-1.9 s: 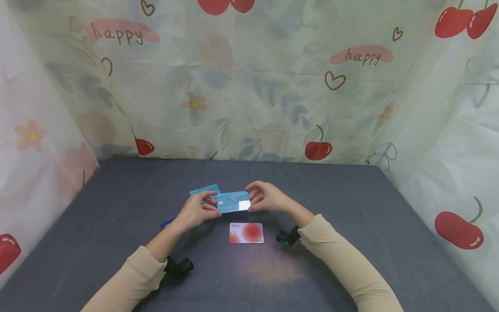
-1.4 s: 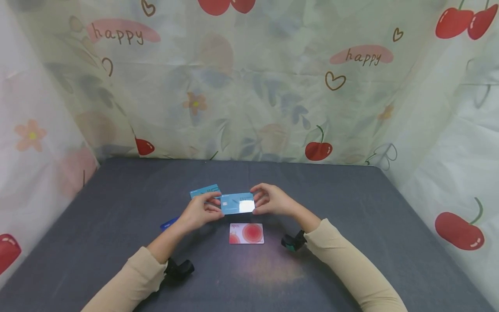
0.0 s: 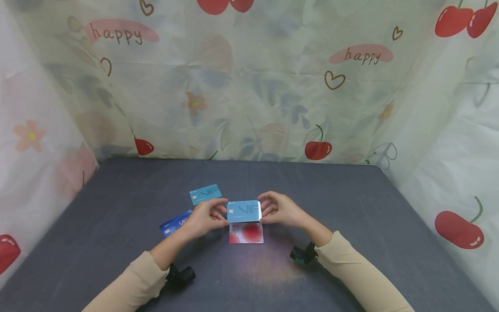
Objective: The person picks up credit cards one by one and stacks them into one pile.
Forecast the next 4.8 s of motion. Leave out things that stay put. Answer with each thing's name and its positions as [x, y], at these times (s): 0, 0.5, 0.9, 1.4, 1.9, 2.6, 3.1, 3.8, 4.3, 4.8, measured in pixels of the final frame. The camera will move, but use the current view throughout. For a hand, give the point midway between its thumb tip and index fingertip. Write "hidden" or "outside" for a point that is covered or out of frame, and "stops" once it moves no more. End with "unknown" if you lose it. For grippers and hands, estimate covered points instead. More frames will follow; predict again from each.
light blue VIP card: [244, 211] [246, 215] [246, 217] [247, 221] [247, 224] [246, 228] [246, 230] stops
left hand: [229, 209] [231, 213] [231, 215] [232, 218] [232, 221] [232, 225] [232, 228] stops
right hand: [258, 208] [260, 212] [261, 215] [262, 218] [262, 221] [261, 225] [261, 228] stops

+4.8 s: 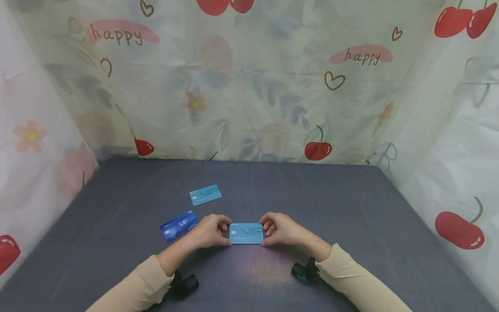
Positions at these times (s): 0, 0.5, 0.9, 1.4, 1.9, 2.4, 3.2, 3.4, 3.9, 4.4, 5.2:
left hand: [232, 230] [232, 230] [232, 230] [232, 230] [232, 230] [229, 227] [207, 218] [198, 217] [177, 221] [170, 226] [169, 229]
right hand: [261, 231] [261, 231] [261, 231] [260, 231] [260, 230] [257, 223] [234, 216] [226, 217] [207, 218] [196, 216] [195, 216]

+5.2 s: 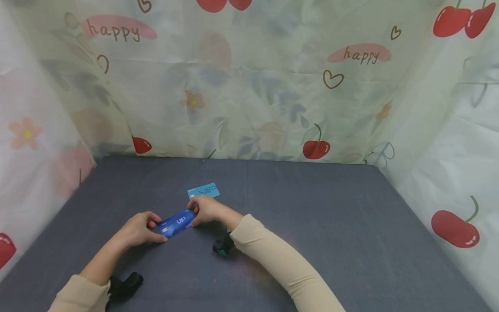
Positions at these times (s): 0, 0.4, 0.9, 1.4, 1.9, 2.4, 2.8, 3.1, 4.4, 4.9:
dark blue VIP card: [176, 223] [176, 223] [177, 223] [181, 218] [188, 212] [195, 207] [202, 206] [207, 207] [230, 211] [238, 214]
left hand: [166, 227] [166, 228] [166, 226] [170, 221] [178, 213] [183, 208] [190, 206] [195, 206] [218, 209] [225, 212]
right hand: [193, 214] [193, 215] [193, 215] [197, 210] [204, 205] [211, 202] [218, 201] [224, 203] [245, 207] [252, 210]

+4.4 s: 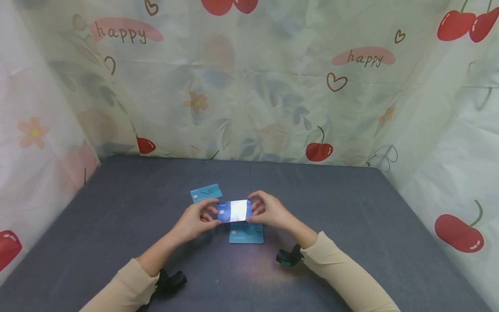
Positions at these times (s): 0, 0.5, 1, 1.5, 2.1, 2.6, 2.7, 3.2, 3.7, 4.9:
dark blue VIP card: [235, 211] [242, 214] [246, 219] [247, 223] [247, 227] [246, 230] stops
left hand: [220, 209] [228, 212] [232, 217] [233, 220] [233, 223] [232, 227] stops
right hand: [248, 208] [255, 211] [260, 217] [261, 220] [260, 224] [260, 228] stops

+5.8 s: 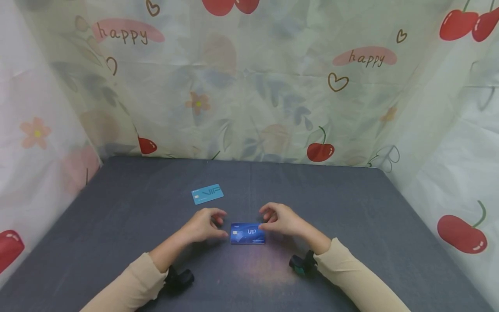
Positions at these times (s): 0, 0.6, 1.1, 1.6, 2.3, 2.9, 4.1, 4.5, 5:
left hand: [227, 223] [213, 207] [201, 199] [194, 197] [197, 195] [197, 195] [199, 193] [201, 191] [204, 190]
right hand: [259, 218] [247, 204] [235, 195] [226, 188] [220, 189] [218, 189] [222, 188] [225, 187] [229, 188]

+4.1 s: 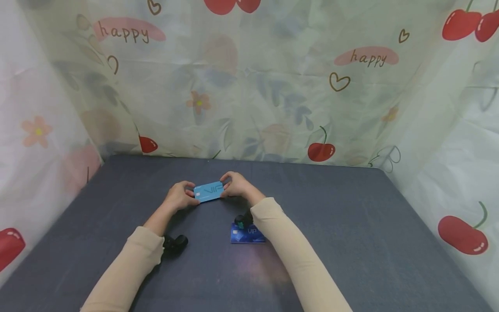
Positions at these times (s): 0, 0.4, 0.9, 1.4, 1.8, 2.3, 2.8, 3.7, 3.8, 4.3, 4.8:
light blue VIP card: [209, 192] [211, 191] [215, 190] [220, 190] [226, 191] [231, 193] [235, 195] [242, 200] [243, 201] [245, 207] [247, 213]
left hand: [199, 192] [201, 190] [204, 189] [208, 188] [212, 189] [218, 192] [221, 193] [227, 199] [228, 200] [231, 204] [233, 210]
right hand: [222, 188] [225, 187] [229, 187] [234, 188] [239, 189] [246, 191] [250, 193] [256, 198] [257, 200] [261, 205] [262, 210]

